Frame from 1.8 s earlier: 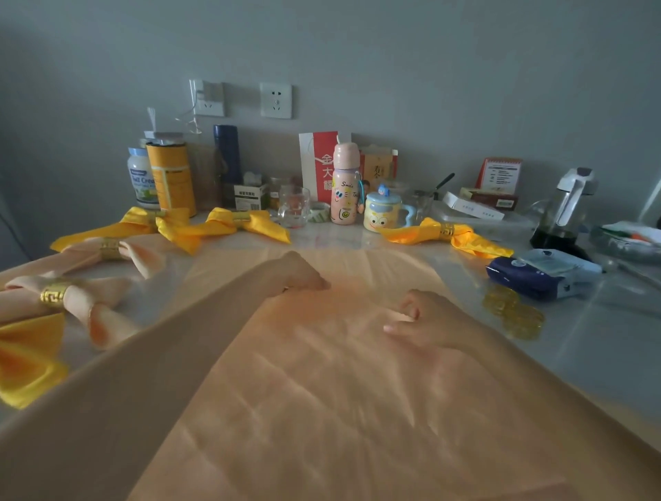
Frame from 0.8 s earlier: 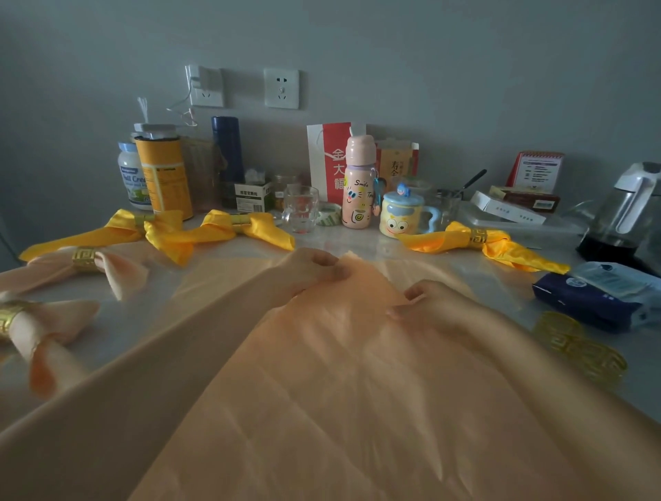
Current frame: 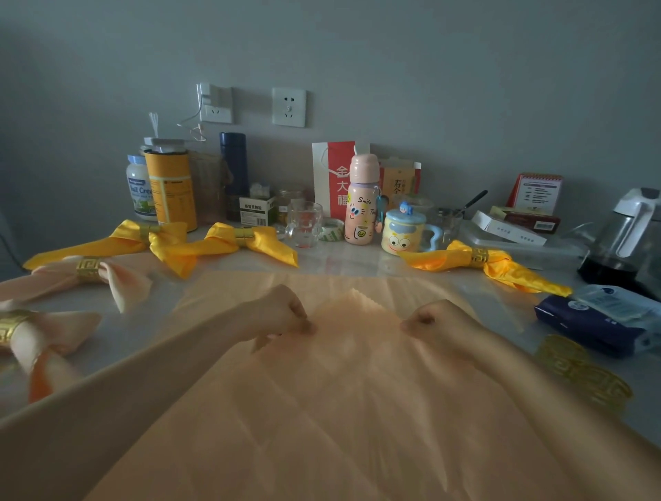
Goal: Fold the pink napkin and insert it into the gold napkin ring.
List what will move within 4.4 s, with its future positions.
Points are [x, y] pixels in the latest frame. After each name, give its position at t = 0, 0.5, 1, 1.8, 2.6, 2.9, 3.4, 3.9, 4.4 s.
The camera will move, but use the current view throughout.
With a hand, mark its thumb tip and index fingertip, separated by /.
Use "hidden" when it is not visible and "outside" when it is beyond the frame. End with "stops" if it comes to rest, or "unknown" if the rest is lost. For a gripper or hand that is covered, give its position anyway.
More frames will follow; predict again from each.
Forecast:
pink cloth napkin: [341, 408] [343, 415] [355, 418] [346, 390] [347, 384] [341, 385] [344, 395] [344, 417] [345, 456]
left hand: [316, 329]/[304, 332] [295, 334]/[307, 335] [342, 335]/[347, 334] [330, 313]/[318, 325] [336, 314]/[333, 308] [328, 314]/[335, 306] [330, 324]/[344, 326] [331, 336]/[335, 324] [314, 349]/[335, 351]
right hand: [396, 324]/[406, 336] [414, 337]/[397, 338] [400, 334]/[386, 345] [383, 318]/[395, 333] [370, 311]/[370, 314] [373, 318]/[368, 310] [388, 326]/[369, 335] [370, 338]/[373, 325] [404, 359]/[396, 365]

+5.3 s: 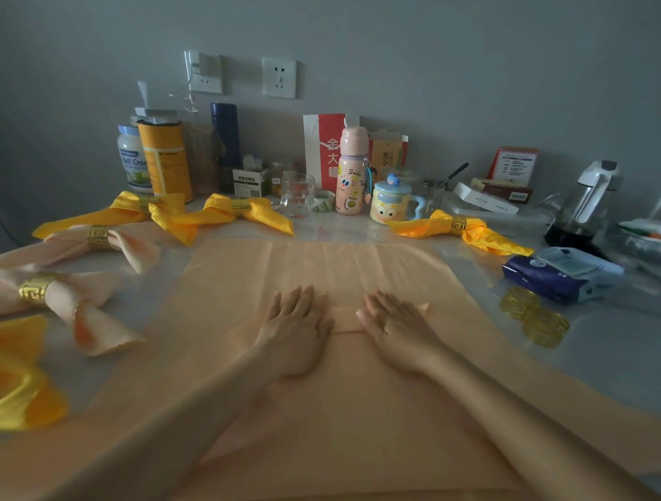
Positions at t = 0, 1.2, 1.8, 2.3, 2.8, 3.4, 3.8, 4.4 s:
pink cloth napkin: [346, 398] [355, 409] [356, 411] [349, 404] [358, 417] [356, 426] [357, 419] [326, 424]
left hand: [329, 313]/[325, 284] [318, 343]/[338, 326] [334, 338]/[320, 303] [314, 346]/[315, 317] [304, 362]/[313, 354] [340, 345]/[334, 337] [353, 383]/[355, 337] outside/[435, 401]
right hand: [357, 312]/[363, 290] [418, 371]/[394, 341] [363, 335]/[365, 307] [413, 343]/[391, 319] [428, 367]/[424, 359] [450, 393]/[426, 378] [369, 377]/[367, 338] [407, 385]/[399, 339]

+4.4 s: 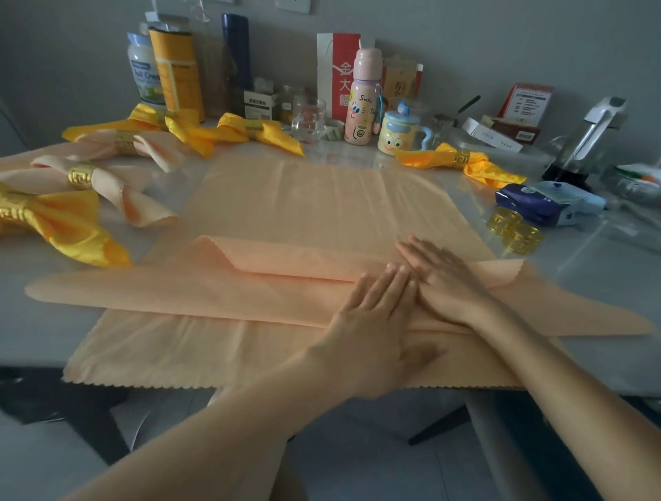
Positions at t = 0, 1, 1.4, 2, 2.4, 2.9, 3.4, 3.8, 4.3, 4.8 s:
pink cloth napkin: [330, 289] [351, 284] [360, 287] [370, 289] [362, 306] [364, 318] [350, 304] [360, 308] [354, 224] [362, 225]
left hand: [441, 333]/[419, 269] [167, 246]/[143, 254] [326, 264]/[329, 238] [314, 275]/[324, 251] [293, 308]/[310, 291] [293, 321]/[310, 327] [359, 309]/[344, 260] [309, 306]/[304, 285] [311, 218]/[297, 207] [330, 224]/[329, 232]
right hand: [398, 266]/[395, 239] [388, 266]/[393, 238] [394, 266]/[396, 237] [437, 282]/[438, 274] [448, 298]/[444, 298] [465, 361]/[451, 341] [358, 295]/[361, 257] [449, 319]/[448, 304] [429, 228]/[429, 225] [402, 237]/[402, 239]

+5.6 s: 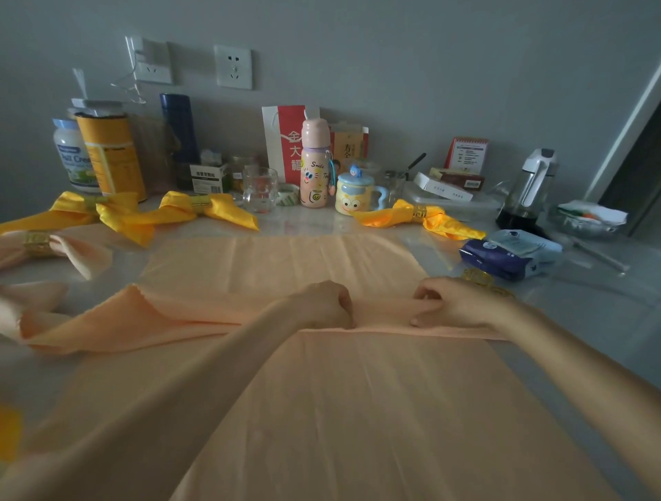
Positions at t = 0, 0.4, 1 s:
pink cloth napkin: [341, 318] [352, 313] [292, 342]
left hand: [351, 322]/[351, 314] [360, 282]/[353, 327] [337, 316]/[341, 308]
right hand: [408, 321]/[411, 304] [436, 314]/[424, 300] [353, 298]/[352, 288]

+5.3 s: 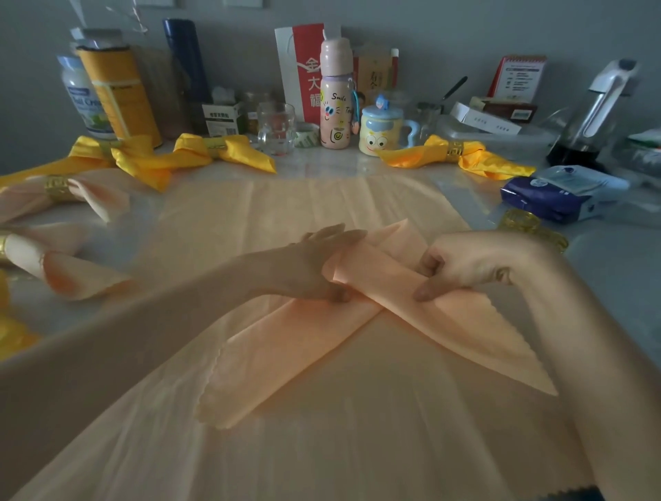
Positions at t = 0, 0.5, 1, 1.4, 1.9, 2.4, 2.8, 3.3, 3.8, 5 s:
pink cloth napkin: [367, 294] [364, 291] [381, 285] [387, 286] [382, 276] [335, 280] [337, 278] [351, 278] [358, 276] [330, 272]
gold napkin ring: [548, 241] [548, 241] [548, 241] [548, 241] [548, 241] [548, 241] [548, 241] [548, 241] [548, 241] [466, 288]
right hand: [407, 299]/[422, 297] [381, 248]/[369, 247] [404, 226]/[412, 241] [404, 240]/[398, 239] [404, 229]/[408, 220] [326, 277]/[339, 252] [356, 282]/[353, 274] [351, 262]/[373, 285] [385, 233]/[385, 239] [465, 298]/[476, 298]

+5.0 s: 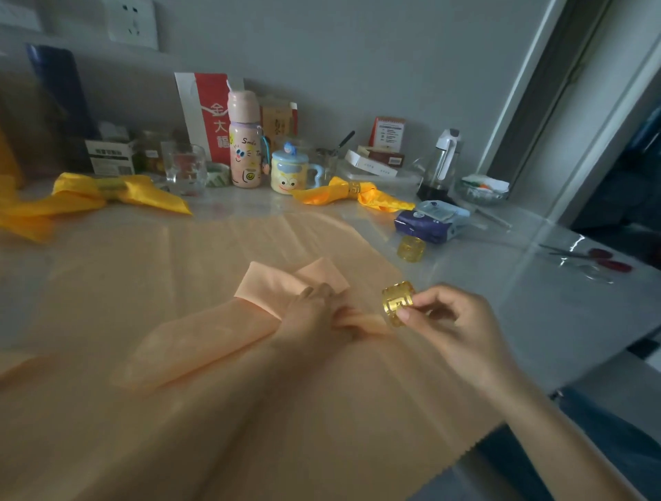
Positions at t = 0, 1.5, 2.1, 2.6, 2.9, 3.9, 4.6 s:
gold napkin ring: [399, 303] [348, 310] [310, 284] [305, 285] [306, 289] [307, 288] [290, 280]
left hand: [362, 326]/[359, 301] [366, 337]/[369, 295] [323, 309]/[334, 270] [309, 307]/[323, 268] [300, 311]/[311, 265] [286, 285]/[296, 274] [309, 297]/[311, 268]
right hand: [396, 311]/[405, 309] [361, 307]/[362, 313] [383, 318]/[387, 324] [322, 283]/[314, 276] [326, 296]/[310, 293] [320, 284]/[335, 298] [329, 287]/[316, 289]

